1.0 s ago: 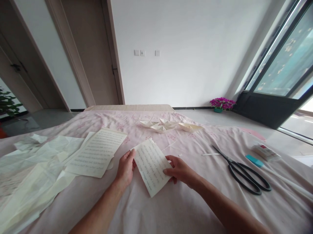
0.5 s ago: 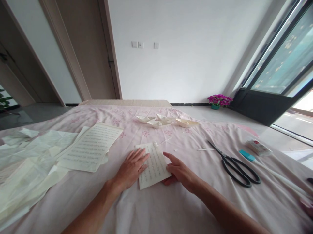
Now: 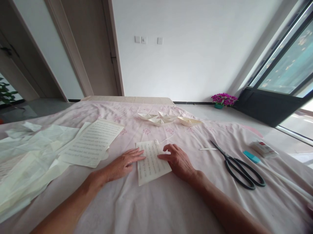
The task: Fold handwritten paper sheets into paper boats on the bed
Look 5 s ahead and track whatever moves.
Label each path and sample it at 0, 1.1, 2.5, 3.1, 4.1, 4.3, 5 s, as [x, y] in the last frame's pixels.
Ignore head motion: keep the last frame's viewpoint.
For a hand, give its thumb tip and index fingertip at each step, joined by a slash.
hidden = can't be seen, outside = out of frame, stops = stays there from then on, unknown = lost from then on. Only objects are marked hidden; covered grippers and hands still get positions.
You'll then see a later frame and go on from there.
handwritten paper sheet: [152, 162] [153, 153] [152, 154] [154, 154] [152, 152] [151, 153] [154, 153]
left hand: [132, 165]/[146, 158] [142, 156]/[137, 162] [140, 158]/[138, 161] [141, 159]/[148, 152] [143, 162]/[145, 150] [142, 162]/[144, 150] [142, 162]/[141, 152]
right hand: [167, 159]/[158, 157] [163, 152]/[168, 157] [163, 150]/[164, 152] [163, 150]/[165, 147] [145, 179]/[146, 159] [155, 179]/[154, 160] [163, 177]/[163, 158]

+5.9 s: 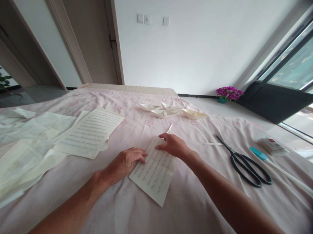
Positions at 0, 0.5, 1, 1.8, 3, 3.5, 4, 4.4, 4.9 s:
handwritten paper sheet: [156, 169] [156, 172] [156, 174] [156, 175] [156, 176] [157, 176] [158, 174] [163, 173] [169, 161]
left hand: [141, 158]/[146, 164] [142, 165]/[148, 162] [141, 164]/[147, 162] [140, 163]/[145, 161] [142, 162]/[147, 158] [145, 166]/[155, 160] [144, 167]/[155, 161] [146, 169]/[157, 166] [147, 165]/[158, 161]
right hand: [158, 147]/[160, 137] [159, 149]/[152, 147] [164, 154]/[149, 155] [163, 155]/[148, 156] [162, 162]/[157, 161] [164, 168]/[157, 162] [173, 160]/[164, 151] [177, 149]/[173, 147] [162, 133]/[161, 132]

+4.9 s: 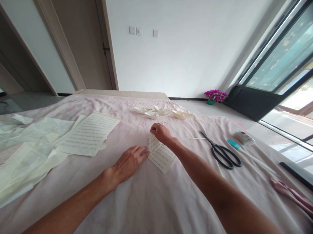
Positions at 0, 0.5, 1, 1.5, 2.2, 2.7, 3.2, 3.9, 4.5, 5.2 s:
handwritten paper sheet: [160, 153] [157, 151] [156, 151] [154, 150] [155, 147] [155, 146] [155, 146] stops
left hand: [141, 157]/[150, 154] [139, 160]/[150, 156] [142, 159]/[151, 157] [142, 158]/[150, 157] [141, 157]/[150, 157] [142, 158]/[149, 158] [145, 159]/[153, 156] [147, 160]/[155, 157] [147, 162]/[157, 157] [145, 163]/[159, 157]
right hand: [154, 131]/[153, 131] [177, 165]/[158, 157] [170, 164]/[157, 160] [171, 172]/[156, 161] [160, 149]/[165, 156] [160, 151]/[163, 154] [160, 152]/[163, 153] [165, 148]/[168, 153] [166, 150]/[168, 153] [165, 150]/[166, 150]

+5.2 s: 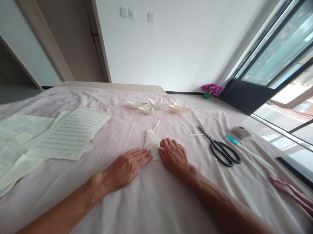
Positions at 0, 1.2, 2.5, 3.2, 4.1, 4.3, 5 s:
handwritten paper sheet: [153, 146] [148, 145] [143, 146] [143, 145] [143, 145] [143, 145] [141, 147]
left hand: [138, 166]/[154, 159] [146, 168]/[151, 160] [144, 167]/[147, 150] [143, 169]/[147, 151] unknown
right hand: [161, 149]/[162, 149] [146, 136]/[148, 136] [154, 146]/[152, 144] [149, 143]/[146, 134] [148, 143]/[144, 134] [149, 143]/[143, 137] [149, 144]/[140, 144]

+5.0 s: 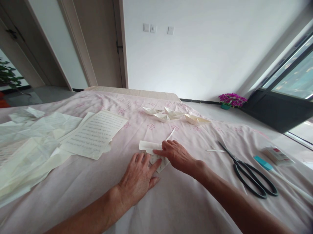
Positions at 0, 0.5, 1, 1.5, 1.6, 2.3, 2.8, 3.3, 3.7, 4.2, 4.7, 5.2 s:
handwritten paper sheet: [156, 156] [157, 156] [162, 158] [163, 157] [164, 157] [162, 157] [160, 157] [158, 156] [161, 147] [161, 155] stops
left hand: [158, 178]/[161, 160] [156, 175]/[159, 160] [158, 175]/[162, 154] [162, 175]/[163, 158] [161, 175]/[163, 157] [157, 176]/[160, 156] [152, 152]/[149, 153] [148, 154]/[148, 148] [147, 145]/[146, 150] [145, 160]/[150, 161] [145, 155]/[143, 158] [145, 154]/[142, 155]
right hand: [164, 155]/[155, 153] [168, 158]/[158, 151] [176, 158]/[171, 154] [179, 165]/[172, 156] [182, 167]/[173, 160] [168, 177]/[170, 157] [170, 156]/[174, 153] [170, 156]/[169, 148] [175, 150]/[174, 153] [173, 165]/[171, 164] [175, 160]/[176, 164] [179, 159]/[177, 160]

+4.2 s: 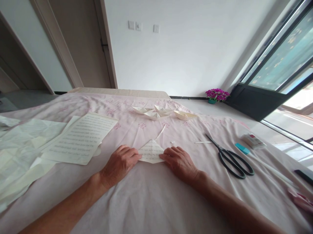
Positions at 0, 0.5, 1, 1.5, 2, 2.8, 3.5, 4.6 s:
left hand: [137, 159]/[141, 160] [136, 154]/[134, 157] [136, 153]/[133, 154] [135, 151]/[132, 153] [135, 151]/[131, 152] [138, 159]/[152, 155] [142, 163]/[152, 156] [142, 167]/[154, 159]
right hand: [163, 160]/[162, 160] [166, 155]/[167, 159] [170, 154]/[168, 155] [167, 153]/[169, 155] [167, 153]/[168, 154] [167, 154]/[168, 154] [167, 154]/[169, 154] [155, 178]/[155, 161]

